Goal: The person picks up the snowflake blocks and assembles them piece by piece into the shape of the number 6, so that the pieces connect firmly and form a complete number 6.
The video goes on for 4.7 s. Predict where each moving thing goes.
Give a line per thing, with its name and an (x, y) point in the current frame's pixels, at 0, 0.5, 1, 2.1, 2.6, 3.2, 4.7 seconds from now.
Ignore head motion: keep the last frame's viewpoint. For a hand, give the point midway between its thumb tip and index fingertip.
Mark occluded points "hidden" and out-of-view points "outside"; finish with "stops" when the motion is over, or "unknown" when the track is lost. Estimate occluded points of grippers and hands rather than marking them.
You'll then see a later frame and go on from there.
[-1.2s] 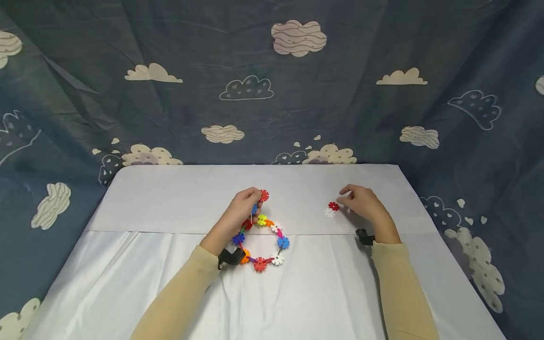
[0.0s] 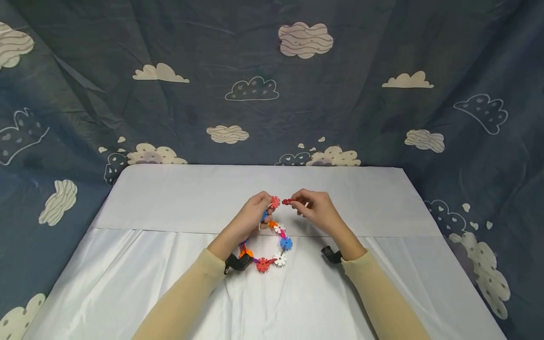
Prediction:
white snowflake block: (333, 215) (333, 215) hidden (292, 203) (288, 206) (288, 207) (281, 207)
white snowflake block: (347, 230) (347, 230) (347, 230) (347, 230) (347, 230) (347, 230) (291, 205)
left hand: (279, 201) (279, 204) (285, 203) (288, 206) (289, 208) (292, 206) (284, 207)
right hand: (298, 203) (291, 208) (328, 202) (302, 206) (298, 208) (294, 210) (301, 207)

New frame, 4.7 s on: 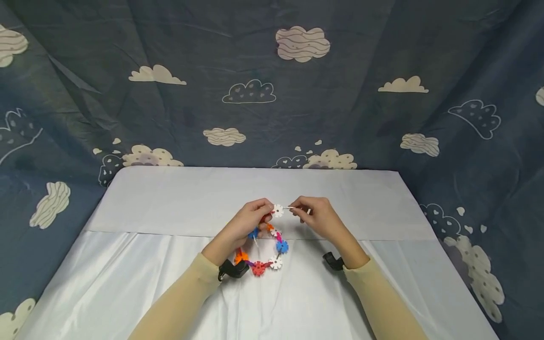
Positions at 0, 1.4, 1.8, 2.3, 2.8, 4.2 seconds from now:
multicolored snowflake block assembly: (259, 235) (250, 229) (247, 228) (242, 228) stops
bright red snowflake block: hidden (259, 198) (240, 189) (226, 191) (222, 192) (229, 188)
dark red snowflake block: hidden (267, 196) (249, 187) (234, 188) (229, 189) (237, 186)
white snowflake block: (278, 210) (275, 195) (256, 185) (241, 186) (236, 187) (244, 185)
white snowflake block: (288, 208) (285, 193) (265, 184) (249, 184) (243, 185) (252, 185)
left hand: (281, 210) (268, 197) (251, 189) (239, 191) (235, 191) (239, 188)
right hand: (298, 209) (291, 195) (276, 183) (248, 219) (243, 225) (239, 222)

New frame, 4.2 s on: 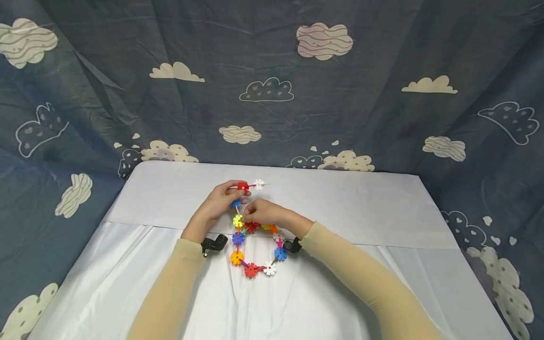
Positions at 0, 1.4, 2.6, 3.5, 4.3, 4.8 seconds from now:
bright red snowflake block: (243, 186) (251, 186) (251, 194) stops
dark red snowflake block: (251, 185) (260, 186) (257, 194) stops
white snowflake block: (258, 184) (268, 185) (264, 195) stops
white snowflake block: (266, 184) (276, 186) (273, 196) stops
left hand: (253, 187) (261, 185) (257, 192) (248, 242) (251, 246) (251, 246)
right hand: (252, 221) (255, 217) (261, 225) (252, 233) stops

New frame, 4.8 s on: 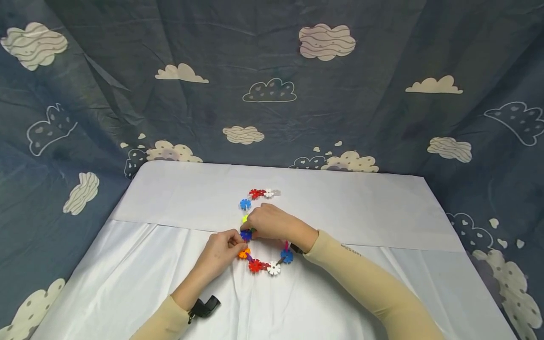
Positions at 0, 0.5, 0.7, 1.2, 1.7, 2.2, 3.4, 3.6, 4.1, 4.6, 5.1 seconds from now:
multicolored snowflake block assembly: (248, 234) (249, 234) (249, 234) (250, 233) (249, 235) (250, 233) (262, 226) stops
left hand: (253, 245) (253, 244) (254, 244) (254, 244) (255, 245) (253, 243) (258, 203) stops
right hand: (256, 236) (255, 235) (255, 233) (257, 234) (257, 237) (259, 225) (264, 218) stops

